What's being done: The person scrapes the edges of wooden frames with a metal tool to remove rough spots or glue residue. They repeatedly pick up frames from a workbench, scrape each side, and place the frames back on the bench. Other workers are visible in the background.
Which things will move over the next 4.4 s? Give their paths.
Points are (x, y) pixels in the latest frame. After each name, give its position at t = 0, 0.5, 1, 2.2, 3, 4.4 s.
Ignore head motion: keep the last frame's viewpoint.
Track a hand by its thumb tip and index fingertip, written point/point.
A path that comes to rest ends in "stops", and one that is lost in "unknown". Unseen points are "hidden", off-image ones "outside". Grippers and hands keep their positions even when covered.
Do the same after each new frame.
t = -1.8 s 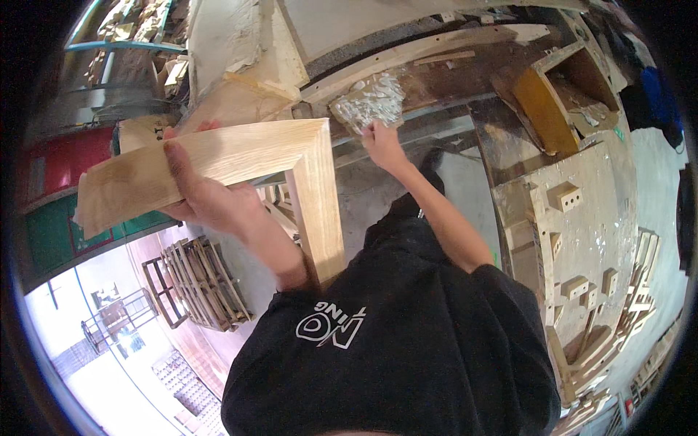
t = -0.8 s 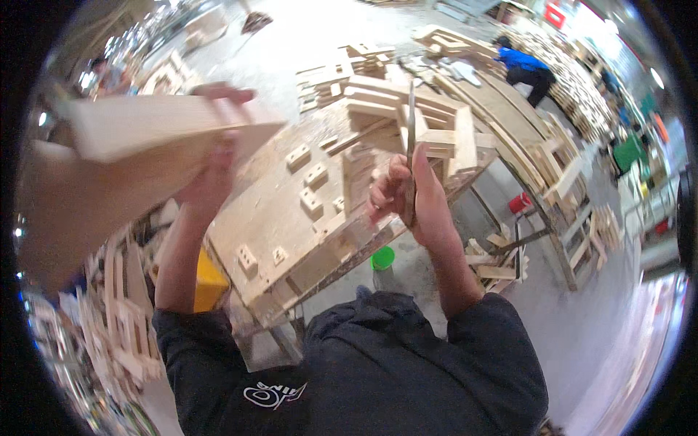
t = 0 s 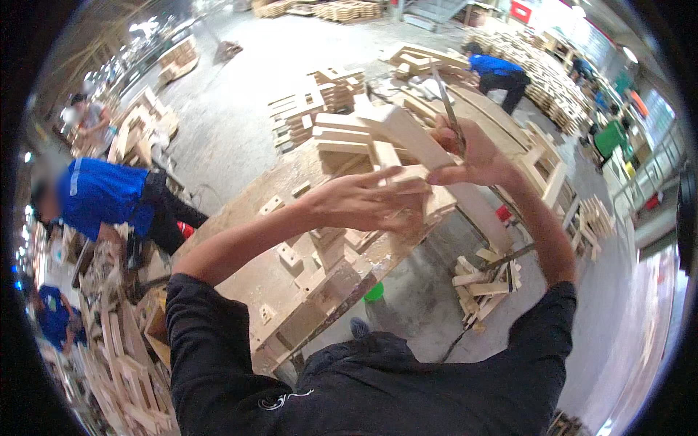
metal scraper blade: (449, 109) (401, 142) (204, 198) (111, 410) (206, 429) (204, 427)
L-shaped wooden frame: (420, 147) (379, 133) hidden hidden (372, 164) (372, 164)
L-shaped wooden frame: hidden hidden hidden (130, 435) (150, 402) (161, 414)
left hand: (389, 205)/(419, 212) (221, 275)/(216, 269) (258, 359)/(257, 361) outside (195, 403)/(175, 398) (215, 408)/(187, 405)
right hand: (432, 183)/(425, 141) (421, 170)/(404, 144) (224, 225)/(224, 204) (139, 423)/(121, 405) (223, 435)/(225, 435) outside/(208, 422)

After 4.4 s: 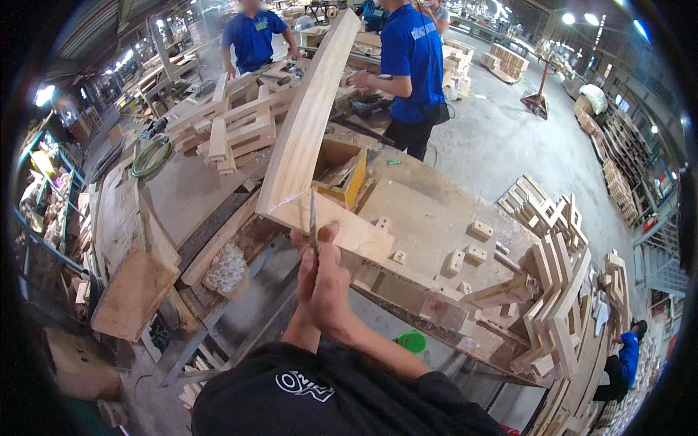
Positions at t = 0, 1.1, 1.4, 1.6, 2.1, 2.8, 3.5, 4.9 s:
metal scraper blade: (313, 221) (284, 236) (272, 256) (415, 213) (374, 244) (308, 280) (276, 291) (576, 384)
L-shaped wooden frame: (292, 163) (293, 168) (305, 166) (358, 167) (383, 226) (318, 208) (235, 205) (586, 341)
left hand: (334, 232)/(313, 196) (335, 223)/(311, 188) (329, 223)/(317, 199) (318, 220)/(315, 184) (311, 226)/(341, 210) (247, 209)/(280, 189) (178, 229)/(197, 200) (474, 347)/(482, 342)
right hand: (310, 253)/(320, 227) (290, 274)/(290, 265) (302, 296)/(297, 295) (430, 238)/(426, 234) (402, 257)/(408, 255) (340, 281)/(338, 275) (290, 299)/(285, 294) (547, 376)/(566, 374)

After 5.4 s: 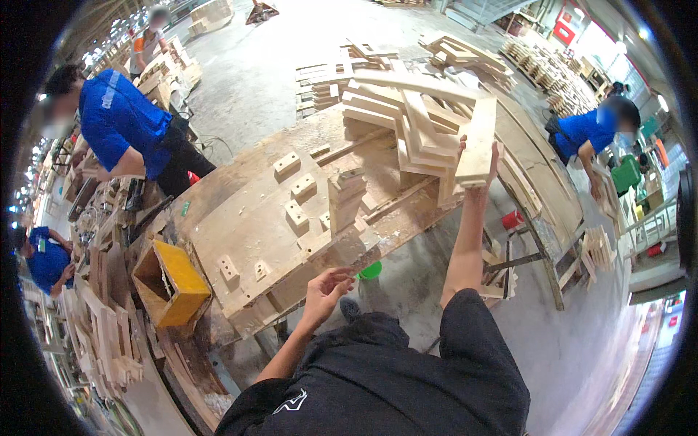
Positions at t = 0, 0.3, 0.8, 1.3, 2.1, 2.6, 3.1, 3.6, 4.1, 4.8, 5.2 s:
metal scraper blade: (504, 173) (499, 168) (493, 162) (476, 197) (104, 324) (90, 349) (84, 351) (68, 345) hidden hidden (354, 289)
L-shaped wooden frame: (464, 98) (464, 114) (460, 126) (435, 126) stops
L-shaped wooden frame: hidden hidden hidden hidden hidden hidden (85, 379) (75, 358) (78, 374) (272, 279) (302, 270)
left hand: (348, 281)/(349, 269) (337, 289)/(336, 276) (345, 293)/(344, 281) (320, 307)/(318, 294) (209, 370)/(205, 365) (175, 387)/(171, 385) (167, 403)/(160, 404) (165, 397)/(162, 408) (112, 396)/(97, 397) (284, 294)/(271, 282) (299, 304)/(287, 289)
right hand: (499, 144)/(473, 129) (498, 143)/(481, 136) (458, 184)/(486, 182) (471, 217)/(475, 193) (133, 361)/(123, 342) (117, 379)/(107, 363) (101, 373)/(90, 357) (82, 357)/(75, 342) (75, 306)/(62, 304) (358, 229)/(348, 222) (375, 253)/(367, 243)

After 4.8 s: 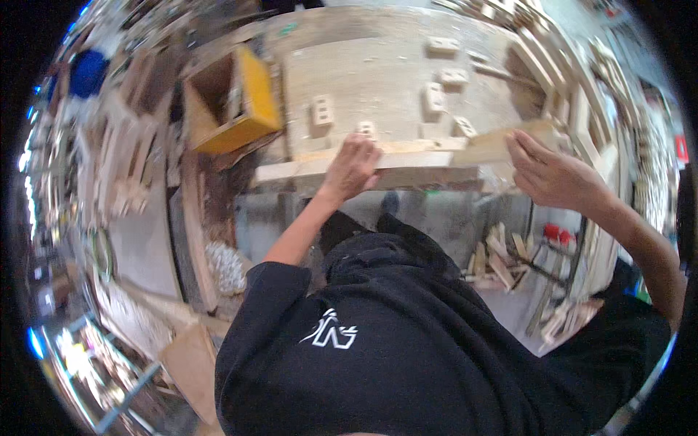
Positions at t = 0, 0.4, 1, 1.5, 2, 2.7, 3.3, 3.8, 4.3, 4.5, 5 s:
metal scraper blade: hidden (496, 224) (505, 209) (510, 201) (567, 186) (592, 176) (557, 195) (558, 186) (613, 212) (605, 103) (320, 194)
L-shaped wooden frame: (420, 160) (449, 168) (449, 163) (420, 150) (485, 161) (481, 155) (480, 148) (480, 154) (478, 179) (460, 194) (240, 194)
left hand: (380, 171)/(376, 152) (386, 190)/(386, 168) (405, 176)/(413, 139) (393, 172)/(403, 140) (397, 173)/(403, 139) (410, 178)/(416, 139) (400, 169)/(403, 135) (399, 171)/(402, 140) (416, 200)/(424, 162) (411, 226)/(419, 191) (312, 269)/(305, 251)
right hand: (534, 174)/(532, 162) (532, 205)/(531, 192) (549, 202)/(551, 205) (502, 184)/(503, 196) (515, 169)/(555, 170) (524, 152)/(563, 160) (522, 180)/(545, 186) (513, 174)/(543, 173) (541, 166)/(586, 178) (495, 113)/(556, 93) (337, 208)/(343, 208)

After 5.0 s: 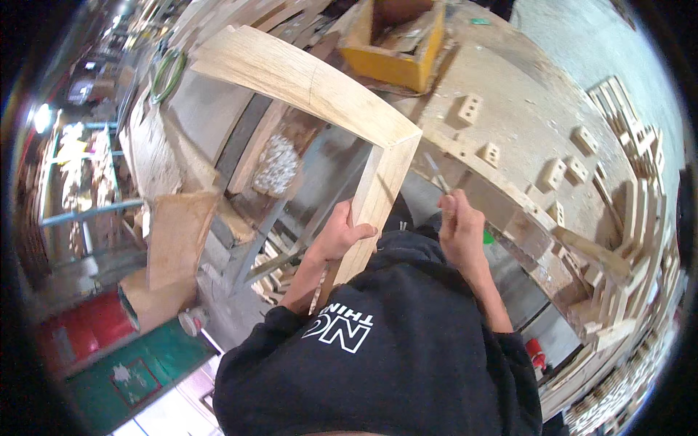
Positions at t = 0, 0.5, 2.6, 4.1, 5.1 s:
metal scraper blade: (437, 174) (296, 174) (294, 150) (276, 158) (377, 154)
L-shaped wooden frame: (365, 118) (250, 159) (237, 185) (233, 186) (306, 138)
left hand: (375, 230)/(377, 210) (301, 235)/(301, 218) (284, 236)/(288, 232) (286, 235)/(287, 230) (275, 241)/(343, 230)
right hand: (443, 197)/(444, 201) (308, 185)/(319, 186) (299, 153)/(309, 160) (281, 164)/(290, 168) (386, 198)/(379, 214)

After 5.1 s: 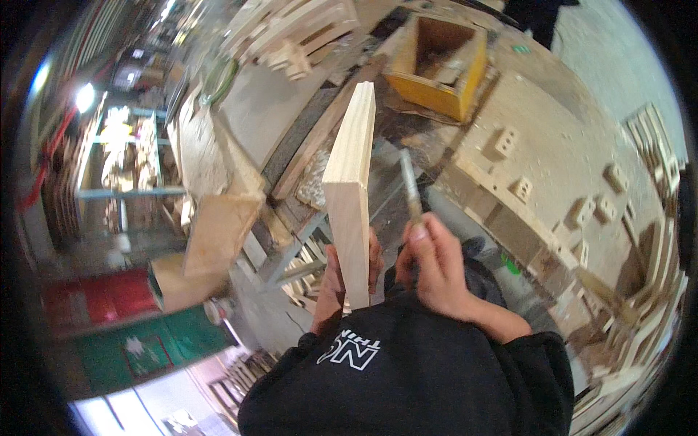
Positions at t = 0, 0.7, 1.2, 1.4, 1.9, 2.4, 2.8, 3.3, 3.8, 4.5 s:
metal scraper blade: (410, 187) (406, 228) (392, 223) (338, 178) (323, 194) (370, 183) (627, 283) outside outside (589, 422)
L-shaped wooden frame: (349, 163) (348, 157) (357, 156) (345, 168) (259, 234) (282, 210) (505, 174) (631, 387) hidden (628, 379)
left hand: (311, 252)/(374, 251) (315, 227)/(356, 235) (328, 235)/(367, 252) (316, 242)/(355, 253) (277, 294)/(306, 282) (286, 259)/(325, 257) (454, 259)/(461, 215) (638, 342)/(663, 330) unknown
right hand: (413, 229)/(406, 242) (405, 271)/(403, 243) (385, 283)/(388, 276) (357, 228)/(361, 229) (334, 204)/(327, 193) (385, 204)/(382, 194) (610, 307)/(586, 307) unknown

